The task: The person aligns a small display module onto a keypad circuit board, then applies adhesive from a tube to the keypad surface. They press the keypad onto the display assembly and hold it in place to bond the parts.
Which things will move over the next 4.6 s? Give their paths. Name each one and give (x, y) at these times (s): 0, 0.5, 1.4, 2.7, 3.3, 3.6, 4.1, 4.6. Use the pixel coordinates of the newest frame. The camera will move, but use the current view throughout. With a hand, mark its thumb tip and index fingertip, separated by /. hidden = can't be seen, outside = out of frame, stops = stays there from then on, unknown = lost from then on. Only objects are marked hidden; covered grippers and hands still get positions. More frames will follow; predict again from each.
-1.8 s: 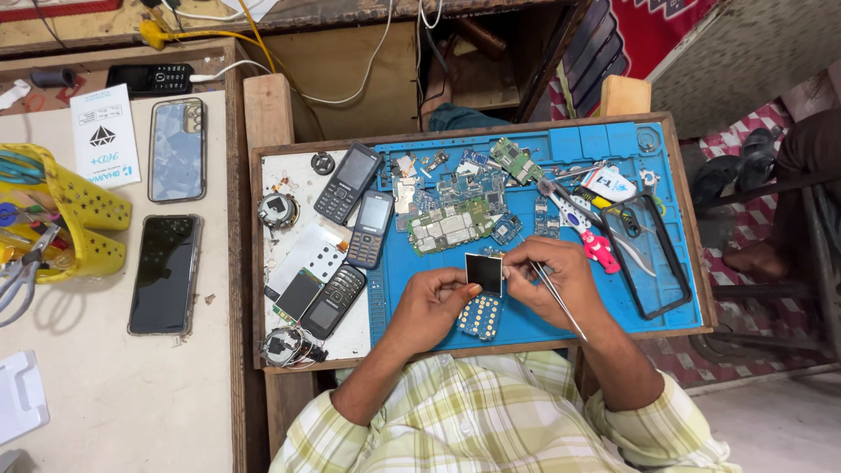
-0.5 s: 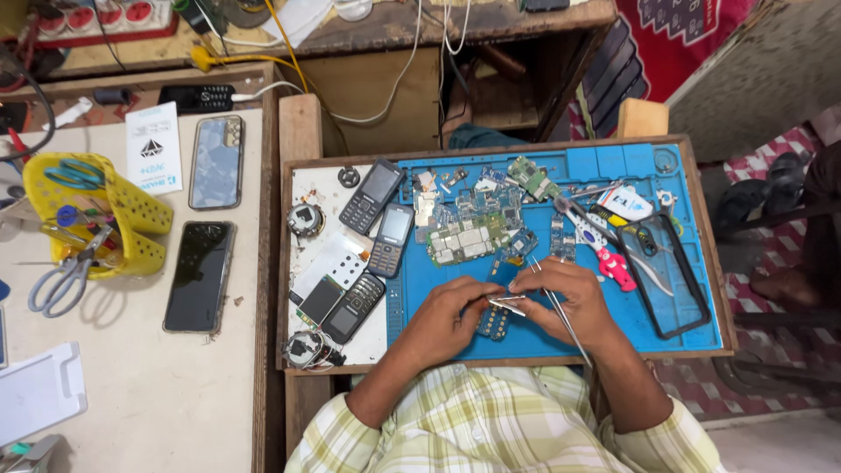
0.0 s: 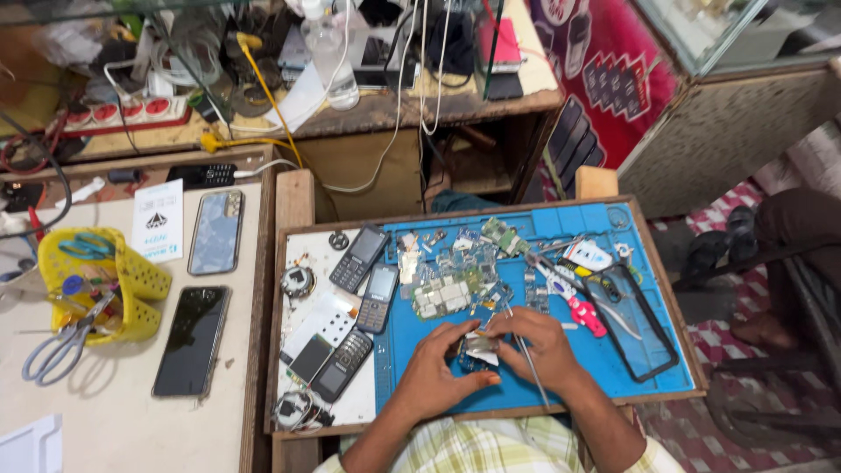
small display module: (481, 352) (481, 353) (482, 335) (486, 325) (479, 328) (474, 327) (476, 317) (481, 295)
blue keypad circuit board: (476, 360) (471, 353) (480, 356) (478, 345) (469, 352) (466, 354) (471, 348) (482, 327)
metal tweezers: (530, 363) (527, 363) (537, 345) (536, 338) (519, 338) (519, 335) (521, 331) (553, 330)
left hand: (497, 386)/(477, 324) (494, 380)/(476, 321) (480, 346)/(482, 337) (471, 331)/(476, 329) (469, 336)/(472, 341) (465, 336)/(472, 340) (463, 331)/(476, 329) (471, 314)/(473, 320)
right hand: (497, 346)/(494, 332) (495, 350)/(489, 338) (486, 335)/(487, 327) (485, 319)/(481, 307) (477, 322)/(466, 307) (474, 317)/(471, 292) (491, 303)/(498, 289) (509, 295)/(517, 289)

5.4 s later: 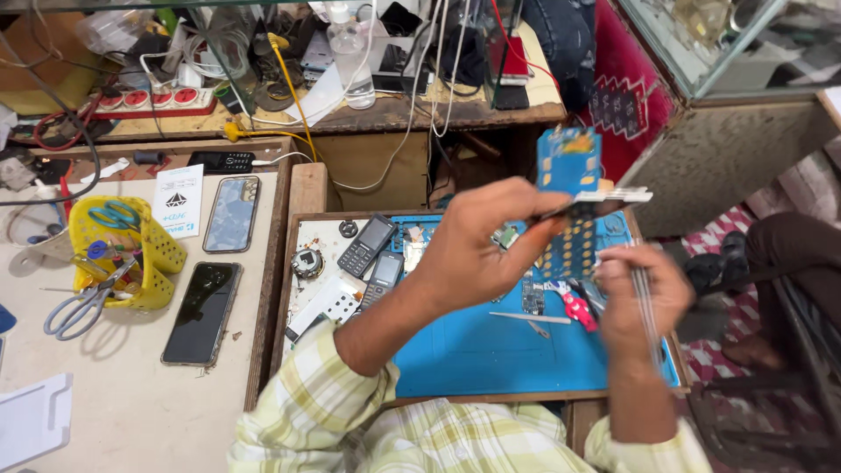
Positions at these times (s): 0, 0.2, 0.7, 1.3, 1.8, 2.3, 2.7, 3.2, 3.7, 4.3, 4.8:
small display module: (605, 201) (568, 266) (531, 305) (530, 306) (532, 306) (537, 300) (531, 300) (520, 320) (521, 349) (550, 214) outside
blue keypad circuit board: (569, 217) (541, 246) (504, 279) (501, 288) (504, 280) (510, 280) (511, 281) (498, 314) (498, 350) (525, 244) (718, 49)
metal tweezers: (647, 313) (661, 356) (597, 371) (580, 380) (589, 361) (585, 359) (573, 353) (593, 362) (580, 353) (598, 337) (524, 349)
thin translucent display film: hidden hidden hidden (538, 309) (539, 306) (541, 300) (537, 299) hidden hidden hidden (483, 317)
left hand: (554, 228)/(568, 203) (536, 277)/(555, 253) (491, 309)/(509, 281) (493, 313)/(505, 285) (500, 320)/(506, 295) (501, 320)/(508, 301) (498, 319)/(506, 301) (497, 321)/(500, 314) (498, 350)/(502, 343) (507, 239)/(509, 234) (702, 7)/outside
right hand: (610, 261)/(614, 255) (616, 293)/(627, 278) (527, 353)/(574, 311) (525, 325)/(563, 323) (528, 330)/(565, 316) (531, 317)/(563, 314) (521, 313)/(555, 307) (539, 319)/(537, 311) (531, 315)/(534, 311) (556, 294)/(566, 292) (498, 314)/(495, 309)

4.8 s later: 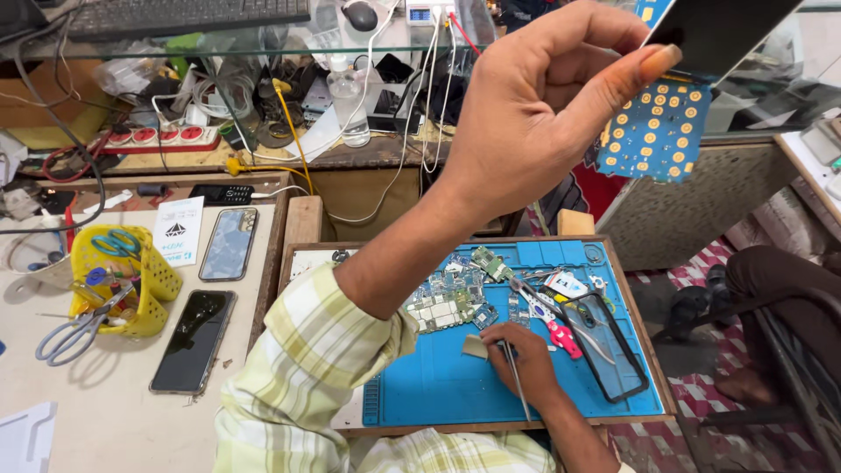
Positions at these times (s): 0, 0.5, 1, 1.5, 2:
small display module: (716, 33) (645, 63) (654, 72) hidden hidden
blue keypad circuit board: (660, 102) (598, 126) (630, 111) (648, 113) (638, 112)
left hand: (643, 70)/(645, 56) (597, 92)/(587, 87) (608, 78)/(625, 74) (620, 75)/(633, 71) (610, 76)/(623, 70)

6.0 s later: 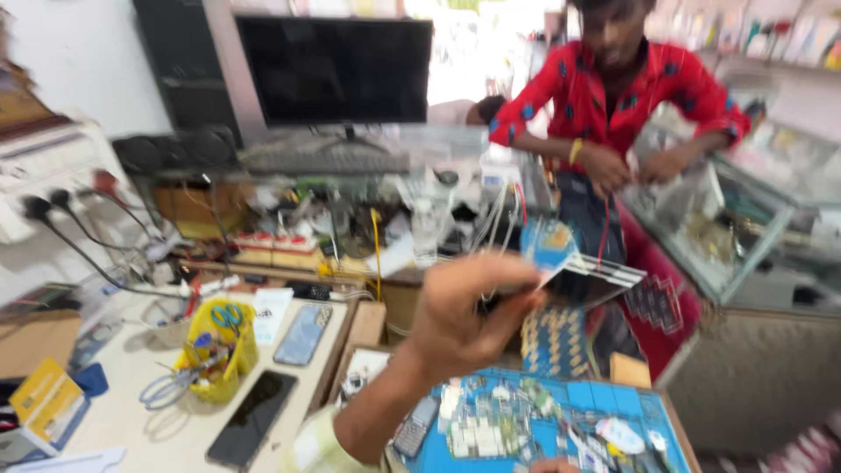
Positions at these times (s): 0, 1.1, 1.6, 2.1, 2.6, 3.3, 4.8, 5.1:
small display module: (589, 280) outside outside outside outside outside stops
blue keypad circuit board: (553, 313) outside outside outside outside outside outside outside
left hand: (532, 300)/(528, 285) outside outside outside outside outside outside outside
right hand: (527, 459)/(526, 454) outside outside outside outside outside outside outside

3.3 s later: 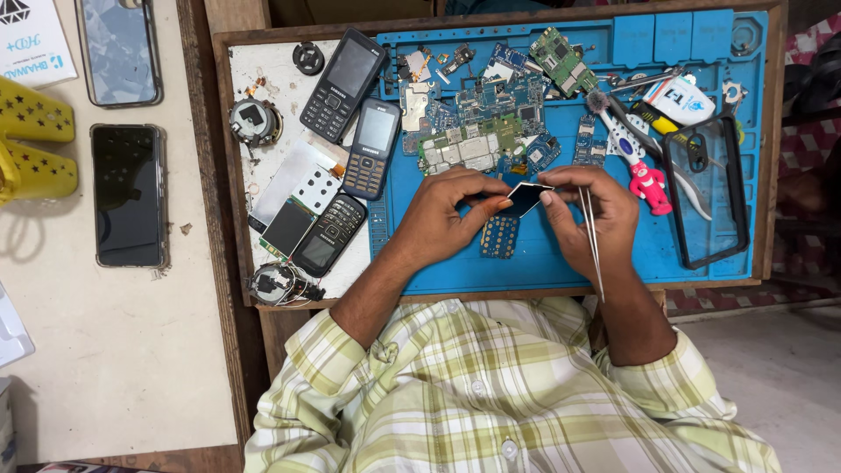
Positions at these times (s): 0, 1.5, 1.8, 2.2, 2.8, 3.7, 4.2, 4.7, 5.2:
small display module: (524, 198) (517, 208) (519, 209) (519, 205) (505, 205) (513, 205) (508, 214) (501, 242) (513, 207)
blue keypad circuit board: (502, 225) (504, 221) (505, 222) (503, 222) (503, 227) (504, 215) (507, 200) (498, 200) (502, 218)
metal tweezers: (593, 242) (573, 266) (573, 263) (570, 263) (565, 260) (568, 250) (575, 266) (560, 269) (575, 264)
left hand: (506, 206)/(508, 192) (498, 210)/(500, 202) (492, 218)/(505, 210) (493, 218)/(506, 208) (502, 220)/(513, 185) (500, 239)/(487, 161) (498, 233)/(483, 154) (485, 233)/(480, 155) (498, 239)/(476, 155)
right hand: (545, 194)/(551, 178) (525, 211)/(533, 204) (526, 215)/(536, 203) (526, 211)/(535, 199) (522, 214)/(532, 205) (528, 211)/(531, 201) (530, 221)/(531, 212) (523, 231)/(525, 222) (528, 214)/(537, 205)

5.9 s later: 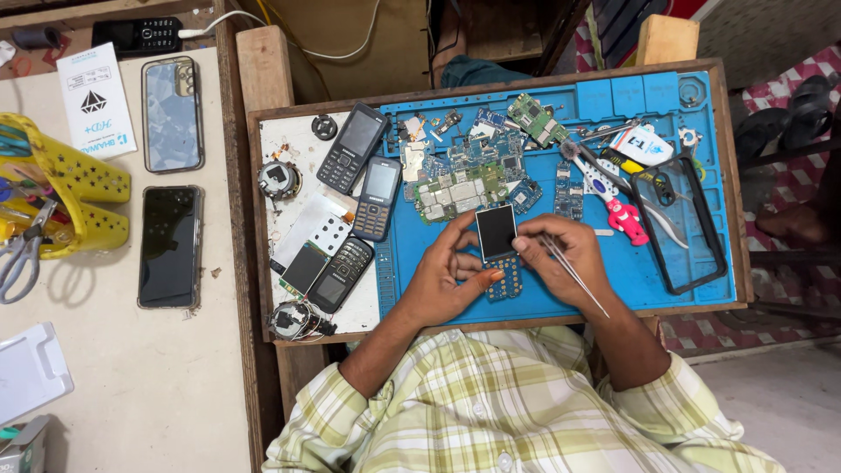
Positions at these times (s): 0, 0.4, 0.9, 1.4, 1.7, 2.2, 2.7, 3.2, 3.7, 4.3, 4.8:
small display module: (497, 231) (498, 230) (461, 226) (466, 238) (464, 229) (468, 247) (469, 248) (469, 248) (469, 248) hidden hidden
blue keypad circuit board: (501, 268) (502, 268) (482, 253) (489, 269) (497, 237) (503, 250) (504, 250) (504, 250) (504, 250) hidden hidden
metal tweezers: (576, 276) (577, 276) (680, 266) (667, 256) (722, 221) (641, 255) (623, 241) (623, 240) (621, 250) (586, 258) (580, 233)
left hand: (495, 276)/(476, 208) (489, 255)/(482, 208) (464, 241)/(455, 218) (482, 268)/(453, 205) (478, 275)/(466, 221) (475, 299)/(479, 252) (475, 277)/(474, 235) (470, 272)/(468, 237) (472, 267)/(470, 234) (503, 257)/(494, 209) (500, 259)/(489, 211)
right hand: (517, 242)/(517, 239) (511, 252)/(518, 252) (694, 226)/(630, 193) (649, 199)/(653, 202) (766, 210)/(730, 189) (619, 231)/(627, 212) (606, 229)/(617, 221) (603, 217)/(615, 215) (596, 232)/(606, 230) (572, 249)/(578, 249) (565, 235)/(557, 222)

